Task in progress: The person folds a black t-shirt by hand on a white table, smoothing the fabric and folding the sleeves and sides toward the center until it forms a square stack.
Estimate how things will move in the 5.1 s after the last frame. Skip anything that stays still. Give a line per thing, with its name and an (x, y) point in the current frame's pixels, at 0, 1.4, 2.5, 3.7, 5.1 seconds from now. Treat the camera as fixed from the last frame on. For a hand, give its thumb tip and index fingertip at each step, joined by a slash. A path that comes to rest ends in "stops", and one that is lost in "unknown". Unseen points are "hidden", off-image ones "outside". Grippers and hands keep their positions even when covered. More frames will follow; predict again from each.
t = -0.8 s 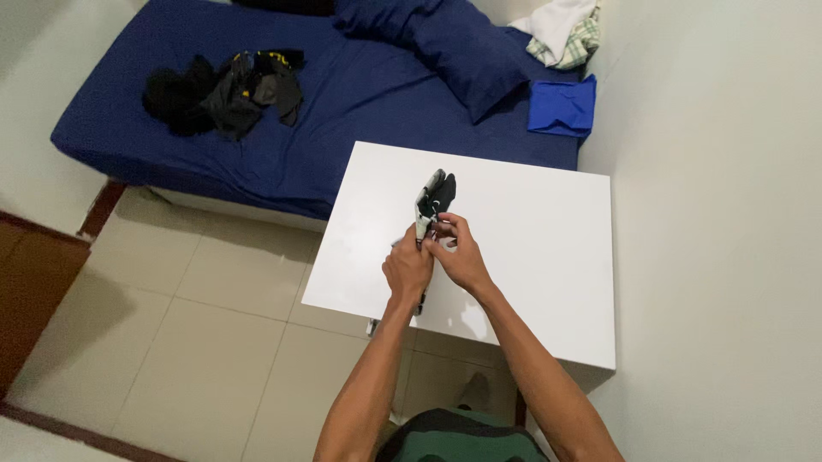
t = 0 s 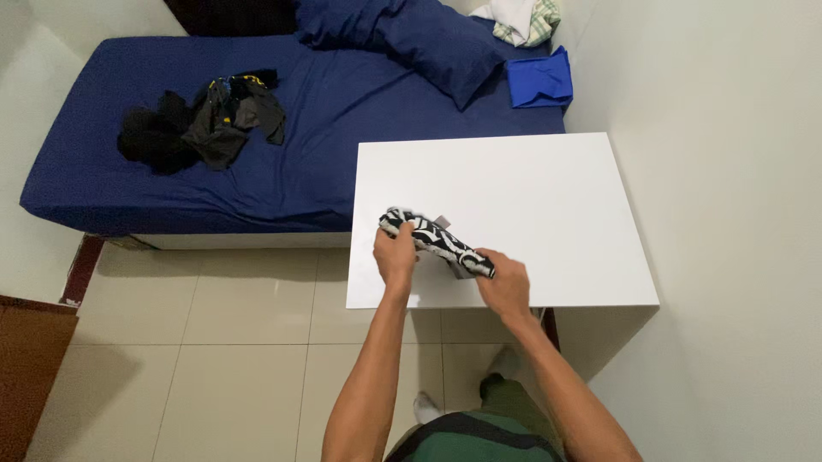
black t-shirt with white lettering: (437, 241) (430, 219) (441, 219) (420, 205) (420, 204)
left hand: (408, 225)/(405, 228) (377, 255)/(369, 257) (396, 237)/(390, 245) (403, 188)/(395, 169) (412, 189)/(403, 169)
right hand: (477, 267)/(477, 252) (491, 256)/(473, 241) (393, 196)/(394, 196) (426, 190)/(424, 171) unknown

